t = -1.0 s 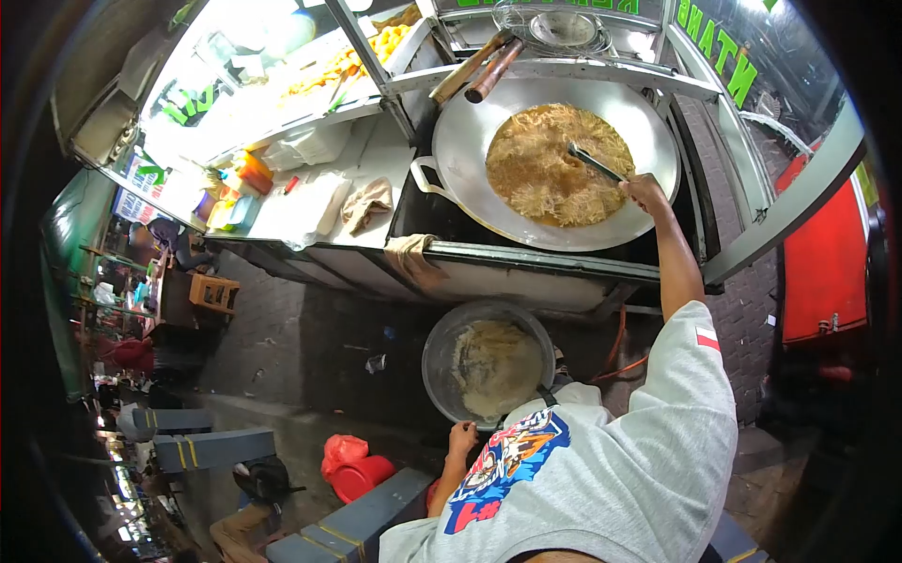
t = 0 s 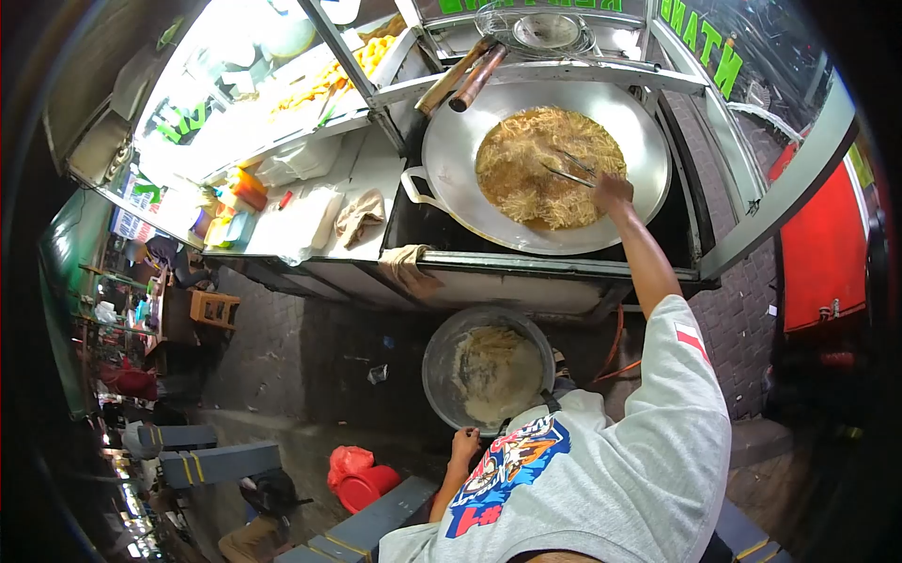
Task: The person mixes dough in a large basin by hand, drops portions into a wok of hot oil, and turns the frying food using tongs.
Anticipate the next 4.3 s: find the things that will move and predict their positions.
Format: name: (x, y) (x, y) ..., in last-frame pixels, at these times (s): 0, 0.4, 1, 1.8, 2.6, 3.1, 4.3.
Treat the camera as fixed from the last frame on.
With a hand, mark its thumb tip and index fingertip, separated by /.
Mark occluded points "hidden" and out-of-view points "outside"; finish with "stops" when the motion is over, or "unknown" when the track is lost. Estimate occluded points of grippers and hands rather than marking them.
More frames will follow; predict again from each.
metal tongs: (572, 169) (582, 173) (546, 217) (534, 151) (537, 130) (567, 146) (526, 148)
right hand: (596, 188)/(603, 180) (605, 194)/(613, 189) (577, 223)/(582, 222) (549, 155)/(558, 159) (555, 141)/(557, 141) (597, 154)/(605, 161) (549, 149)/(547, 146)

